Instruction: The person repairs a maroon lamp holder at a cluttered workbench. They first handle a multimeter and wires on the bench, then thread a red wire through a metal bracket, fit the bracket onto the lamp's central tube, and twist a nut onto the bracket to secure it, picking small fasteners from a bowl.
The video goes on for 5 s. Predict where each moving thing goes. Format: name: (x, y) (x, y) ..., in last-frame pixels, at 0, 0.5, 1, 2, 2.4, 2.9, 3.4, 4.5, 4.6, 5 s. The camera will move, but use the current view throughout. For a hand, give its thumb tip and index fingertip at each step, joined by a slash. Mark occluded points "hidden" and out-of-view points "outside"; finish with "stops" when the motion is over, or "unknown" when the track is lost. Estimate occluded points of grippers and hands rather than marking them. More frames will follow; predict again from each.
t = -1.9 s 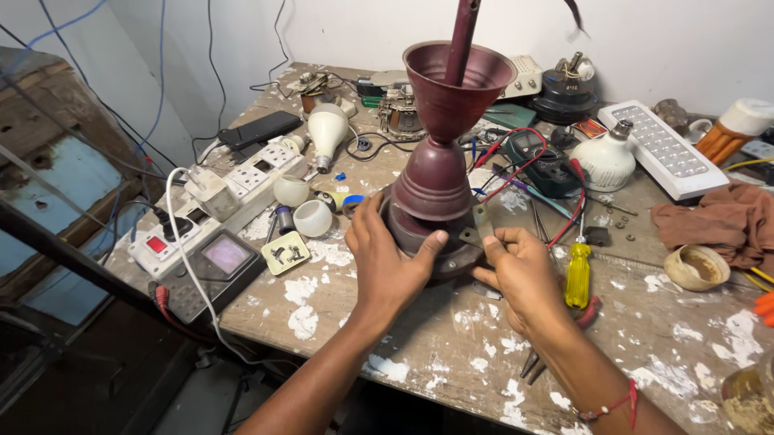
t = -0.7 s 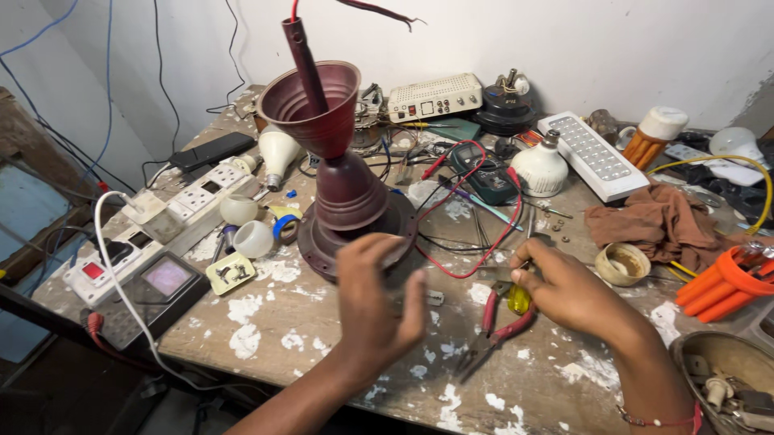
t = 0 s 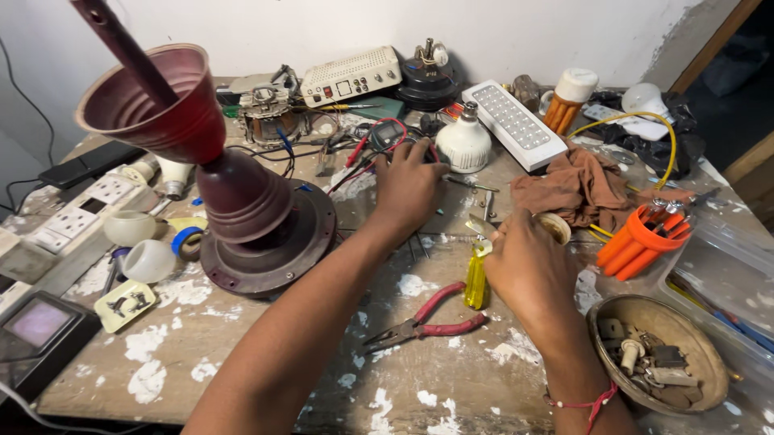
metal bracket plate with holes: hidden hidden (460, 221) (418, 220) (415, 217) (408, 206) (414, 221) (410, 217) (410, 217) (397, 208)
metal bracket plate with holes: (481, 230) (491, 196) (468, 207) (459, 225) (449, 234) (442, 220) (428, 230) (414, 220) (414, 217) (402, 212)
left hand: (442, 191)/(445, 173) (429, 197)/(432, 161) (439, 246)/(436, 231) (409, 227)/(421, 204) (404, 218)/(417, 200) (403, 213)/(416, 194) (410, 222)/(418, 218) (415, 224)/(413, 212) (417, 227)/(413, 212) (404, 213)/(403, 204)
right hand: (500, 239)/(511, 228) (502, 208)/(507, 210) (479, 226)/(479, 221) (485, 225)/(484, 222) (472, 226)/(470, 216) (451, 228)/(456, 213) (429, 250)/(440, 239) (412, 249)/(413, 234) (410, 248)/(415, 237) (450, 200)/(457, 191)

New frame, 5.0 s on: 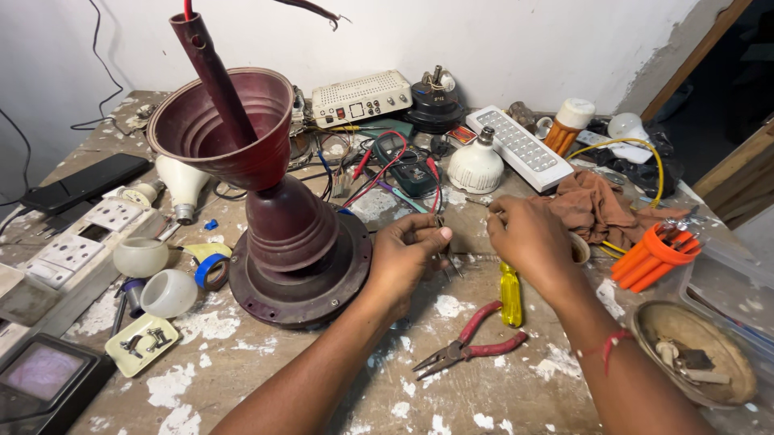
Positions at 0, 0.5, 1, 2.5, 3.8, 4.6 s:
metal bracket plate with holes: (439, 226) (444, 225) (421, 202) (305, 264) (234, 212) (92, 20)
metal bracket plate with holes: (444, 230) (454, 236) (434, 215) (312, 261) (256, 209) (261, 44)
left hand: (449, 231)/(443, 221) (449, 229)/(449, 216) (420, 201)/(424, 189) (322, 273)/(314, 256) (250, 244)/(244, 198) (91, 16)/outside
right hand: (489, 217)/(492, 208) (482, 200)/(480, 198) (463, 204)/(467, 204) (419, 276)/(405, 262) (285, 253)/(280, 214) (255, 89)/(247, 67)

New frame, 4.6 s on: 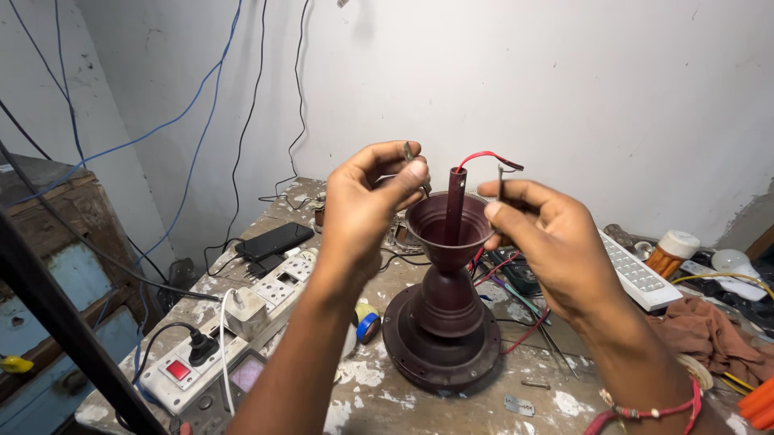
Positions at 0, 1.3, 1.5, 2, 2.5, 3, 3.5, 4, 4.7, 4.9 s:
maroon lamp holder with central tube and red wire: (449, 296) (446, 302) (446, 303) (438, 315) (437, 315) (443, 317) (442, 312) (438, 314) (446, 316) (449, 312)
metal bracket plate with holes: (415, 167) (435, 183) (440, 191) (430, 192) (430, 187) (436, 184) (442, 182) (416, 200) (433, 195) (442, 189)
metal bracket plate with holes: (499, 186) (479, 184) (489, 185) (499, 190) (504, 197) (505, 202) (506, 208) (508, 168) (534, 191) (546, 193)
left hand: (424, 167)/(421, 149) (459, 194)/(460, 185) (465, 190)/(465, 184) (457, 197)/(455, 182) (460, 198)/(454, 180) (468, 196)/(462, 179) (473, 191)/(467, 178) (443, 196)/(439, 180) (465, 198)/(457, 181) (474, 191)/(467, 178)
right hand: (493, 211)/(480, 195) (472, 202)/(481, 178) (488, 207)/(481, 182) (491, 213)/(480, 196) (492, 215)/(484, 208) (487, 216)/(482, 222) (489, 213)/(483, 218) (497, 182)/(479, 191) (486, 199)/(476, 194) (495, 198)/(490, 193)

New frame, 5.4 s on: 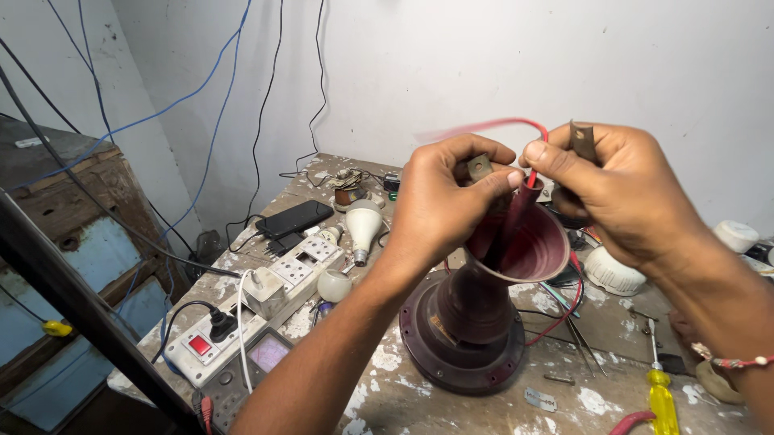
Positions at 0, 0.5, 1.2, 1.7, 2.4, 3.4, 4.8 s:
maroon lamp holder with central tube and red wire: (473, 304) (467, 291) (477, 296) (477, 296) (471, 287) (483, 273) (475, 279)
metal bracket plate with holes: (483, 173) (458, 167) (436, 144) (460, 132) (514, 125) (494, 130) (505, 127)
metal bracket plate with holes: (582, 144) (548, 142) (506, 140) (497, 142) (525, 145) (510, 146) (525, 130)
left hand: (520, 173)/(511, 160) (480, 154)/(476, 142) (451, 131)/(449, 116) (462, 148)/(463, 120) (506, 152)/(503, 126) (495, 156)/(490, 129) (494, 160)/(498, 136)
right hand: (536, 152)/(531, 168) (554, 144)/(536, 166) (507, 140)/(496, 123) (504, 154)/(497, 128) (532, 148)/(541, 138) (508, 176)/(516, 150) (518, 169)/(533, 132)

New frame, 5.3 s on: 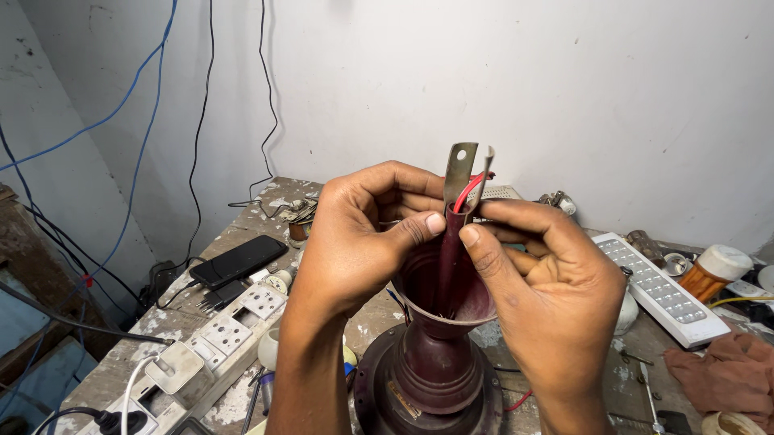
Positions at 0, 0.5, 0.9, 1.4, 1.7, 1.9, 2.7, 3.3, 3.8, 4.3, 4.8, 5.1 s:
maroon lamp holder with central tube and red wire: (437, 367) (441, 368) (440, 370) (437, 370) (439, 361) (437, 362) (422, 362) (427, 363) (427, 368) (423, 376) (430, 376) (433, 383)
metal bracket plate with holes: (458, 174) (455, 174) (454, 175) (469, 175) (492, 167) (496, 167) (482, 172) (478, 173) (471, 177) (438, 182) (426, 178) (435, 183)
metal bracket plate with holes: (483, 180) (478, 184) (476, 183) (488, 185) (514, 168) (515, 168) (506, 166) (504, 167) (494, 171) (467, 177) (457, 172) (461, 178)
left hand: (442, 217)/(445, 190) (439, 217)/(442, 189) (440, 219)/(440, 191) (451, 218)/(447, 203) (479, 206)/(483, 185) (481, 209)/(484, 177) (471, 216)/(474, 183) (470, 215)/(470, 177) (469, 218)/(467, 187) (448, 227)/(455, 194) (439, 215)/(446, 193) (446, 225)/(455, 206)
right hand: (474, 236)/(488, 204) (467, 237)/(479, 206) (473, 238)/(480, 211) (472, 244)/(487, 221) (498, 217)/(513, 200) (504, 219)/(518, 202) (499, 220)/(509, 200) (502, 219)/(502, 198) (490, 226)/(489, 207) (470, 227)/(471, 212) (453, 236)/(454, 202) (479, 246)/(473, 202)

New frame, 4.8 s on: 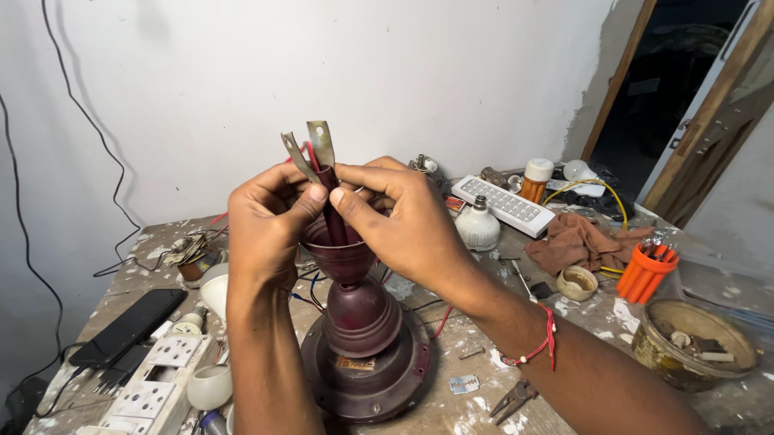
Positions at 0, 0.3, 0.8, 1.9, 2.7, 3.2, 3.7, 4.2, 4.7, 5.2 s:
maroon lamp holder with central tube and red wire: (360, 317) (364, 318) (364, 319) (376, 312) (376, 311) (399, 317) (390, 305) (382, 308) (387, 310) (393, 308)
metal bracket plate with holes: (300, 160) (307, 159) (329, 151) (349, 141) (342, 149) (365, 149) (353, 142) (358, 142) (364, 141) (366, 142)
metal bracket plate with holes: (322, 145) (326, 148) (339, 143) (356, 133) (335, 140) (355, 139) (344, 133) (348, 132) (354, 131) (357, 130)
small metal bolt: (508, 259) (508, 259) (508, 259) (508, 259) (508, 259) (508, 259) (507, 248) (506, 238) (505, 252) (496, 284)
left hand: (322, 186)/(322, 168) (329, 190)/(331, 173) (340, 186)/(338, 175) (359, 171)/(354, 175) (361, 173)/(350, 174) (375, 175)/(360, 174) (362, 167)/(348, 168) (371, 170)/(356, 167) (377, 171)/(363, 167) (378, 173)/(364, 166)
right hand: (337, 196)/(329, 171) (358, 196)/(342, 164) (458, 273)/(450, 263) (408, 342)/(412, 313) (415, 319)/(406, 300) (521, 281)/(516, 271) (506, 255)/(501, 249) (508, 238)/(508, 233) (507, 252)/(508, 247) (530, 298)/(543, 274)

